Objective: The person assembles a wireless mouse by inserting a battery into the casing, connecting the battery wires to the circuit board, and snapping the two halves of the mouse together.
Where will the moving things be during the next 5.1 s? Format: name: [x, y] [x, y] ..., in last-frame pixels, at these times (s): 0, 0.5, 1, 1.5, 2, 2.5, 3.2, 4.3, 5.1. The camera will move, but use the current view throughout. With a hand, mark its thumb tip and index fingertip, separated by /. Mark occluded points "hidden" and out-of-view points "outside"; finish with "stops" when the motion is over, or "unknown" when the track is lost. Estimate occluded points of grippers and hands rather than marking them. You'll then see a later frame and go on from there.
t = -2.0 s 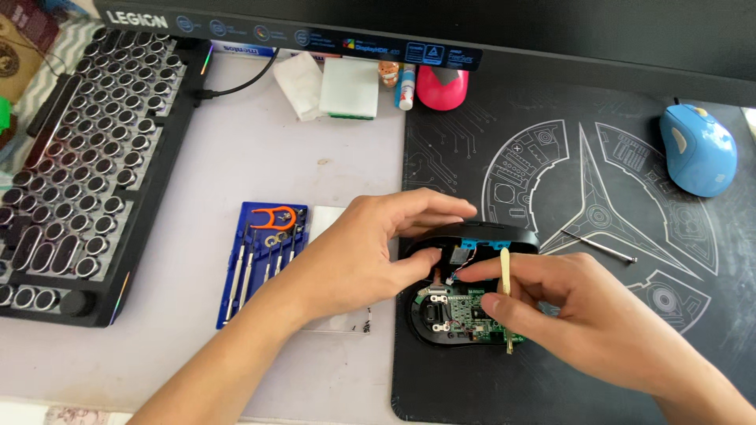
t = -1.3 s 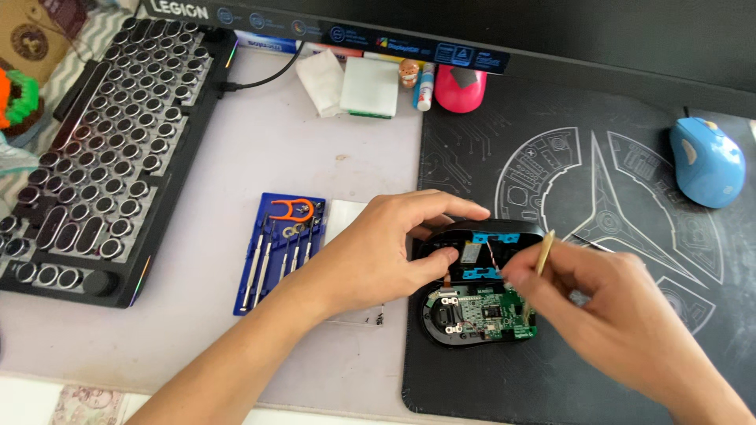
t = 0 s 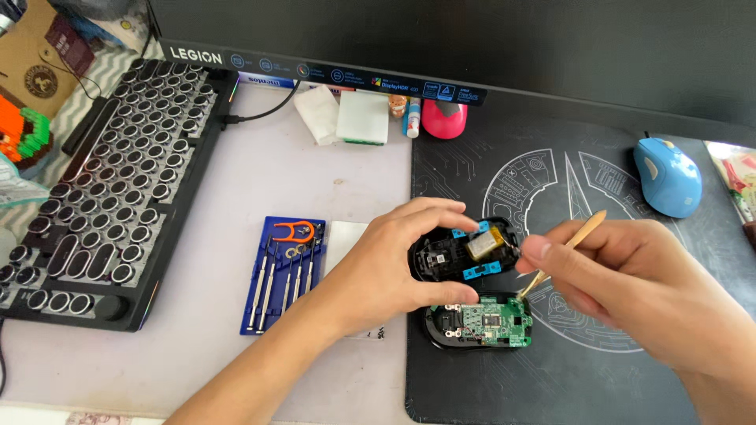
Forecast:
small silver battery with wires: [484, 243] [479, 246] [476, 235] [477, 256] [472, 251] [468, 250] [461, 252] [465, 256] [464, 258]
gold metal tweezers: [562, 253] [554, 259] [555, 293] [562, 248] hidden hidden [509, 224] hidden [530, 293]
left hand: [475, 301]/[477, 232] [476, 274]/[472, 253] [459, 232]/[475, 214] [470, 248]/[470, 210] [465, 229]/[464, 196] [448, 239]/[459, 218] [448, 237]/[460, 215] [450, 242]/[462, 209] [416, 282]/[451, 219]
right hand: [530, 241]/[600, 311] [525, 249]/[590, 330] [528, 289]/[576, 369] [564, 242]/[528, 259] [480, 249]/[464, 245] [476, 245]/[461, 248] [466, 252]/[472, 234] [466, 261]/[477, 234] [528, 292]/[516, 297]

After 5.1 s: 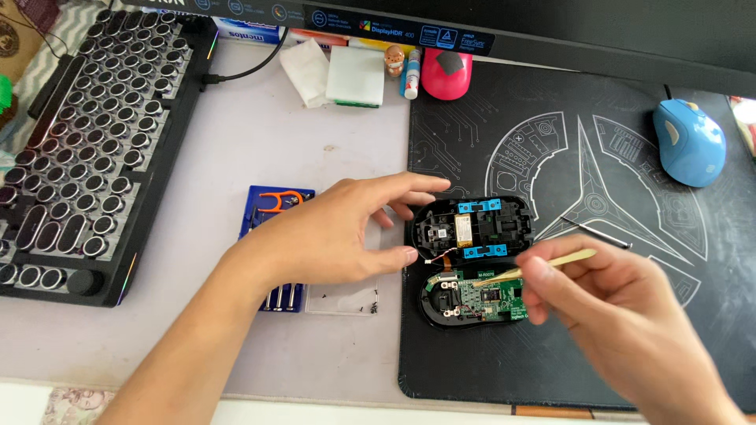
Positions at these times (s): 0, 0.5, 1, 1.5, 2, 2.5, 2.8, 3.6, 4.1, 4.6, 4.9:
black mouse top shell with blue brackets: [472, 229] [469, 232] [479, 223] [484, 226] [487, 227] [484, 227] [479, 221] [474, 213] stops
gold metal tweezers: [534, 268] [497, 323] [498, 311] [508, 263] [494, 264] [491, 264] [493, 261] [494, 258] stops
left hand: [410, 256]/[450, 187] [428, 223]/[452, 194] [437, 222]/[462, 197] [439, 235]/[461, 206] [439, 248]/[461, 208] [437, 247]/[460, 212] [434, 228]/[457, 203] [9, 155]/[21, 90] [87, 137]/[76, 83] [422, 241]/[430, 212] [434, 273]/[437, 266]
right hand: [532, 267]/[519, 272] [502, 316]/[475, 328] [505, 303]/[478, 314] [510, 261]/[485, 257] [495, 256]/[476, 258] [492, 261]/[475, 259] [495, 261]/[479, 258] [497, 257]/[479, 262] [498, 254]/[478, 263] [499, 252]/[480, 255] [497, 252]/[481, 254]

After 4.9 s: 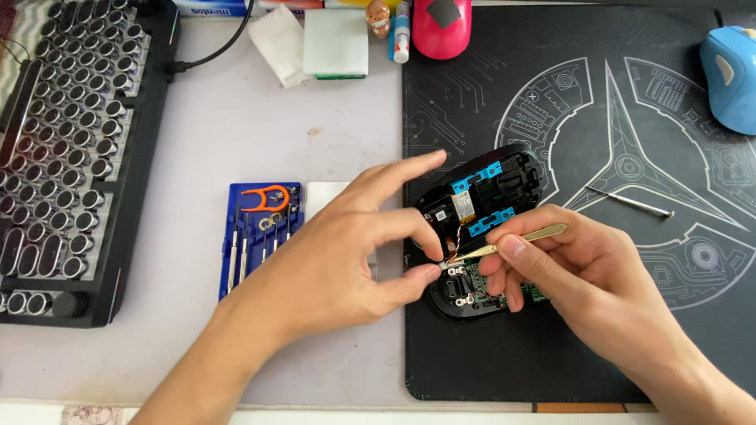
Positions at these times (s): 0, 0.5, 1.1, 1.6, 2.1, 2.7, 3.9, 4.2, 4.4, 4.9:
gold metal tweezers: [506, 244] [505, 246] [507, 245] [508, 245] [511, 243] [513, 242] [521, 236] [520, 236] [521, 238] [516, 242]
left hand: [430, 275]/[433, 267] [442, 279]/[432, 273] [432, 264]/[451, 265] [440, 258]/[451, 261] [442, 261]/[458, 259] [441, 259]/[450, 258] [463, 255]/[479, 252] [450, 245]/[449, 246] [451, 251]/[445, 257] [452, 254]/[456, 263]
right hand: [506, 242]/[488, 243] [505, 244]/[485, 246] [509, 248]/[488, 241] [509, 246]/[488, 244] [514, 242]/[492, 240] [516, 241]/[495, 240] [526, 230]/[501, 227] [528, 231]/[501, 233] [531, 234]/[502, 233] [521, 241]/[493, 234]

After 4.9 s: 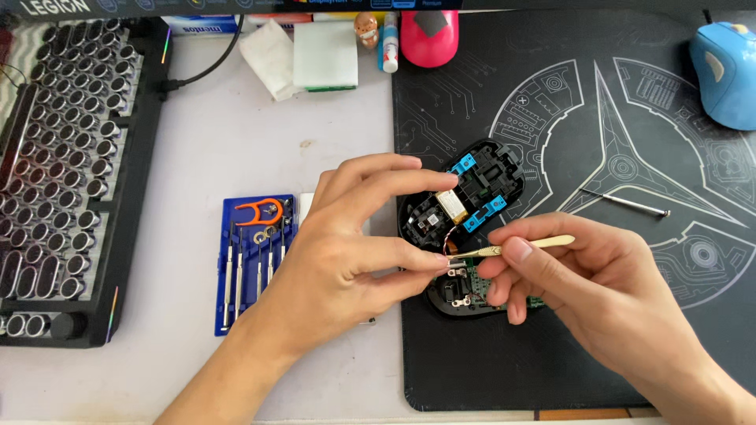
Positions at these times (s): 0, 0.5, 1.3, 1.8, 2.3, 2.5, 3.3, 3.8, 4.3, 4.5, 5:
black mouse top shell with blue brackets: [462, 196] [460, 205] [460, 205] [460, 205] [460, 205] [460, 205] [458, 210] [468, 209] [472, 210] [473, 211] [466, 208]
gold metal tweezers: [510, 248] [507, 254] [497, 268] [493, 271] [504, 263] [508, 271] [492, 267] [491, 270] stops
left hand: [444, 264]/[448, 273] [431, 291]/[418, 273] [430, 274]/[430, 283] [424, 279]/[429, 283] [426, 276]/[431, 279] [427, 274]/[432, 280] [420, 275]/[432, 270] [426, 270]/[435, 266] [425, 267]/[433, 268] [429, 266]/[434, 270] [420, 272]/[425, 271]
right hand: [514, 247]/[487, 241] [509, 262]/[487, 255] [497, 272]/[480, 270] [491, 277]/[473, 269] [503, 270]/[487, 260] [501, 274]/[482, 274] [487, 269]/[474, 269] [491, 267]/[478, 273] [489, 269]/[477, 275] [486, 274]/[471, 277] [494, 268]/[484, 275]

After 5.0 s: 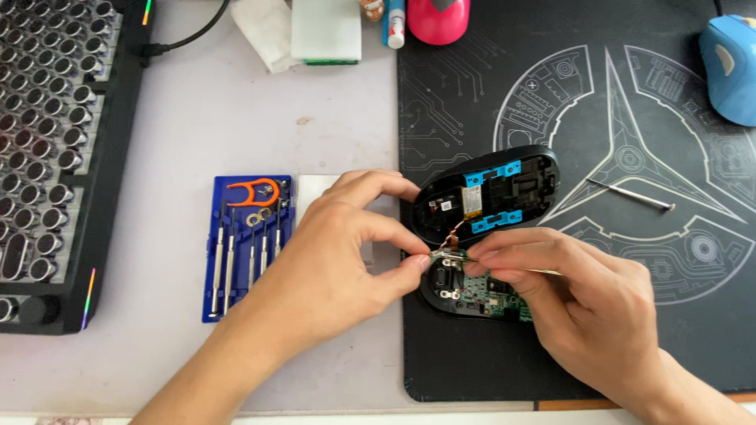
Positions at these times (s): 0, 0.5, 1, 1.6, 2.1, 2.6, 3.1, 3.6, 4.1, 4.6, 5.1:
gold metal tweezers: [506, 266] [501, 264] [500, 264] [500, 267] [500, 268] [508, 265] [509, 246] [506, 245] [504, 241] [502, 239] [551, 223]
left hand: [426, 262]/[431, 261] [429, 259]/[437, 258] [431, 255]/[439, 255] [432, 253]/[441, 256] [431, 252]/[444, 258] [434, 253]/[447, 260] [437, 253]/[449, 259] [438, 253]/[449, 259] [436, 253]/[450, 259] [438, 256]/[455, 258] [435, 258]/[439, 260]
right hand: [507, 260]/[495, 267] [502, 253]/[487, 262] [501, 253]/[489, 265] [506, 253]/[487, 270] [506, 251]/[485, 272] [507, 254]/[496, 261] [508, 241]/[492, 242] [504, 242]/[486, 215] [498, 232]/[480, 222] [497, 229]/[480, 227] [564, 213]/[541, 193]

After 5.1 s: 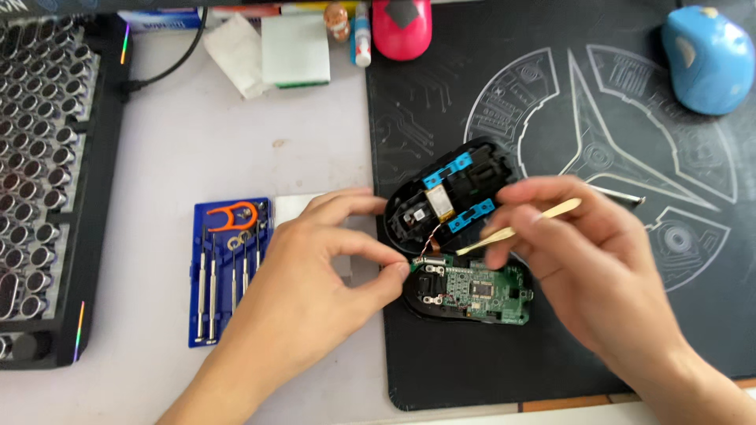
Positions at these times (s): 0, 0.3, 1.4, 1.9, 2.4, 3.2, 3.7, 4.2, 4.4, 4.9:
black mouse top shell with blue brackets: [449, 195] [449, 195] [449, 195] [449, 195] [456, 191] [435, 196] [424, 152] [435, 170] [438, 171] [444, 178]
mouse base with green circuit board: [468, 289] [468, 289] [468, 289] [473, 293] [513, 276] [517, 185] [517, 131] [520, 125] [524, 122] [510, 140]
small silver battery with wires: [439, 202] [439, 202] [439, 202] [439, 202] [445, 203] [435, 203] [431, 163] [448, 176] [453, 179] [456, 186]
gold metal tweezers: [519, 227] [600, 165] [581, 125] stops
left hand: [402, 270]/[407, 271] [392, 242]/[388, 244] [362, 211]/[372, 184] [331, 156]/[361, 150] [445, 197]/[438, 166] [393, 167]/[421, 140] [405, 146]/[442, 119] [427, 181]/[417, 139] [435, 191]/[420, 141] [440, 200]/[421, 148]
right hand: [521, 218]/[500, 200] [612, 158]/[599, 156] [585, 158]/[573, 143] [514, 342]/[526, 309] [588, 302]/[596, 239] [559, 100]/[461, 139] [582, 102]/[506, 89] [581, 107]/[493, 103] [590, 104]/[489, 100] [573, 139]/[479, 129]

